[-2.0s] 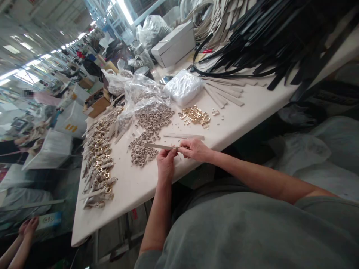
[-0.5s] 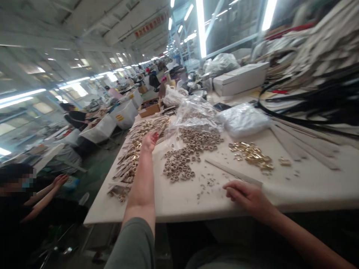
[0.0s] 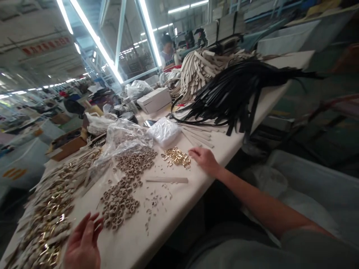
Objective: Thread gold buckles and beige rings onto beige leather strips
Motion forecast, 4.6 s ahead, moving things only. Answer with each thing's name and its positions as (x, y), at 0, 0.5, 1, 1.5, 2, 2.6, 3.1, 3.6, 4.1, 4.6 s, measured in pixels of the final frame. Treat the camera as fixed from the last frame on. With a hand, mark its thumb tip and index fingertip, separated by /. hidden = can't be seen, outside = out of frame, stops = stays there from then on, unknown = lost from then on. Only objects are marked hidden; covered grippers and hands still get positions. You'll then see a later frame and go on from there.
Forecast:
beige leather strip: hidden (195, 137) (194, 130) (170, 201) (170, 203) (191, 180) (188, 204) (187, 204) (188, 202) (184, 202)
left hand: (94, 218)/(91, 215) (133, 231)/(132, 225) (149, 223)/(146, 215) (149, 199)/(147, 188) (156, 200)/(152, 189) (183, 209)/(182, 208) (175, 205)/(172, 209) (174, 205)/(175, 206) (170, 208)/(172, 208) (170, 205)/(173, 211)
right hand: (189, 153)/(188, 155) (192, 141)/(194, 139) (200, 133)/(198, 139) (185, 199)/(194, 208) (174, 211)/(176, 214) (192, 167)/(188, 164) (183, 212)/(179, 204) (182, 205)/(186, 209) (183, 201)/(188, 205) (178, 209)/(177, 203)

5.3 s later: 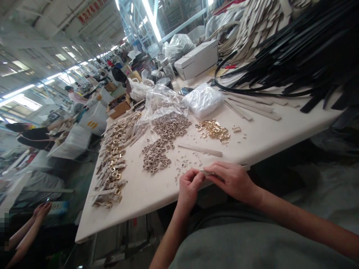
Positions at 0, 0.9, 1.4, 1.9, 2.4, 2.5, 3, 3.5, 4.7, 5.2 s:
beige leather strip: (213, 173) (206, 177) (207, 177) (210, 176) (209, 173) (208, 173) (213, 172) (214, 172) (213, 170) (212, 170)
left hand: (203, 173)/(204, 179) (194, 171)/(193, 177) (193, 172)/(193, 178) (196, 172)/(197, 178) (200, 173)/(200, 174) (203, 174)/(199, 168) (204, 170)/(203, 173) (205, 171)/(204, 175) (204, 170)/(201, 171) (203, 171)/(201, 172)
right hand: (208, 175)/(206, 173) (212, 173)/(204, 172) (213, 172)/(204, 170) (204, 179)/(201, 173) (206, 174)/(211, 179) (206, 173)/(212, 179) (208, 174)/(212, 178) (208, 174)/(209, 176) (207, 169)/(206, 170) (208, 170)/(204, 168)

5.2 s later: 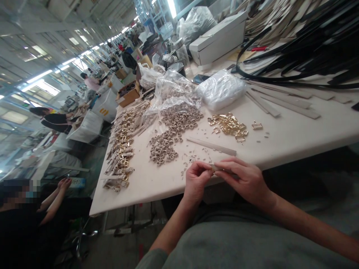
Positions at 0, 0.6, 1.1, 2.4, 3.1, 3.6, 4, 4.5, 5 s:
beige leather strip: (223, 170) (223, 172) (227, 175) (225, 172) (225, 184) (214, 176) (211, 174) (216, 167) (242, 154)
left hand: (213, 169)/(209, 170) (212, 171)/(209, 173) (188, 159)/(188, 156) (185, 152)/(182, 153) (202, 172)/(202, 168) (209, 181)/(209, 178) (205, 174)/(205, 172) (191, 157)/(190, 154) (208, 135)/(208, 133)
right hand: (219, 170)/(214, 167) (220, 174)/(216, 170) (217, 172)/(218, 177) (209, 163)/(214, 168) (205, 173)/(213, 179) (209, 167)/(203, 167) (207, 174)/(204, 173) (214, 168)/(216, 174) (234, 143)/(237, 151)

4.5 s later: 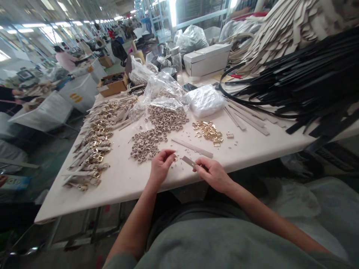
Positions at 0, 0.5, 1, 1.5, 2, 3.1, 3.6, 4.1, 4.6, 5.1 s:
beige leather strip: (196, 166) (219, 156) (216, 154) (213, 152) (205, 159) (199, 156) (197, 157) (197, 158) (193, 155) (194, 157)
gold buckle: hidden hidden (201, 135) (204, 148) (198, 149) (197, 157) (197, 157) (198, 156) (195, 157) (194, 158)
left hand: (175, 156)/(175, 153) (192, 137)/(192, 136) (199, 136)/(202, 135) (205, 143)/(201, 143) (198, 146)/(194, 146) (198, 152)/(195, 148) (199, 155)/(196, 152) (197, 155)/(194, 156) (193, 154)/(191, 155) (191, 155)/(188, 156)
right hand: (195, 167)/(196, 172) (214, 146)/(215, 153) (211, 149)/(212, 154) (208, 148)/(208, 152) (200, 159)/(199, 163) (198, 160)/(198, 166) (195, 160)/(197, 166) (196, 160)/(198, 168) (196, 161)/(198, 168) (196, 159)/(199, 164)

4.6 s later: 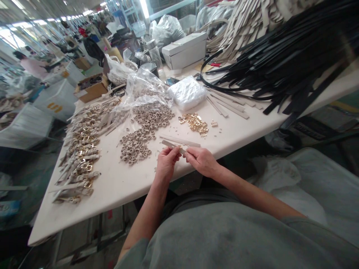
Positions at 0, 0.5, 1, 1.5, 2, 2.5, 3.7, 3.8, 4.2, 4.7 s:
beige leather strip: (180, 149) (181, 151) (182, 154) (182, 166) (181, 170) (173, 155) (177, 131) (177, 132) (177, 134) (175, 135)
gold buckle: (183, 150) (182, 151) (185, 153) (182, 162) (180, 167) (170, 165) (177, 131) (177, 132) (176, 132) (174, 133)
beige ring: hidden hidden hidden hidden hidden hidden hidden hidden (156, 138) (162, 143)
left hand: (180, 148)/(178, 149) (178, 149)/(176, 150) (169, 155)/(179, 156) (182, 165)/(181, 154) (182, 171)/(182, 164) (170, 160)/(171, 161) (158, 141)/(160, 143) (154, 137)/(155, 137) (155, 140)/(157, 139) (163, 143)/(165, 141)
right hand: (184, 154)/(187, 161) (184, 152)/(187, 156) (185, 154)/(193, 158) (185, 163)/(191, 165) (182, 169)/(187, 167) (175, 147)/(179, 149) (181, 142)/(183, 148) (181, 142)/(184, 149) (180, 145)/(182, 150) (178, 145)/(180, 150)

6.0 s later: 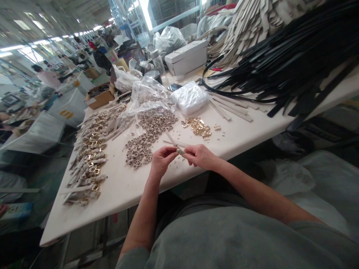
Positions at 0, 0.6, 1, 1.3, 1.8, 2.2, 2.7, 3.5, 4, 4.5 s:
beige leather strip: (177, 147) (179, 151) (179, 152) (180, 152) (180, 151) (181, 150) (183, 149) (189, 145) (186, 151) (192, 146)
gold buckle: (176, 146) (179, 150) (177, 151) (178, 150) (179, 147) (180, 147) (183, 144) (188, 140) (185, 145) (197, 141)
left hand: (180, 153)/(177, 150) (181, 157)/(178, 154) (181, 156)/(177, 155) (181, 154)/(177, 154) (181, 154)/(177, 154) (182, 155)/(179, 153) (180, 157)/(180, 153) (181, 156)/(178, 153) (182, 157)/(182, 156) (180, 155)/(178, 156)
right hand: (181, 155)/(188, 160) (183, 158)/(191, 163) (182, 155)/(184, 160) (184, 155)/(182, 155) (182, 157)/(183, 154) (185, 152)/(184, 157) (182, 156)/(181, 152) (185, 155)/(183, 157) (186, 153)/(186, 160) (184, 157)/(182, 153)

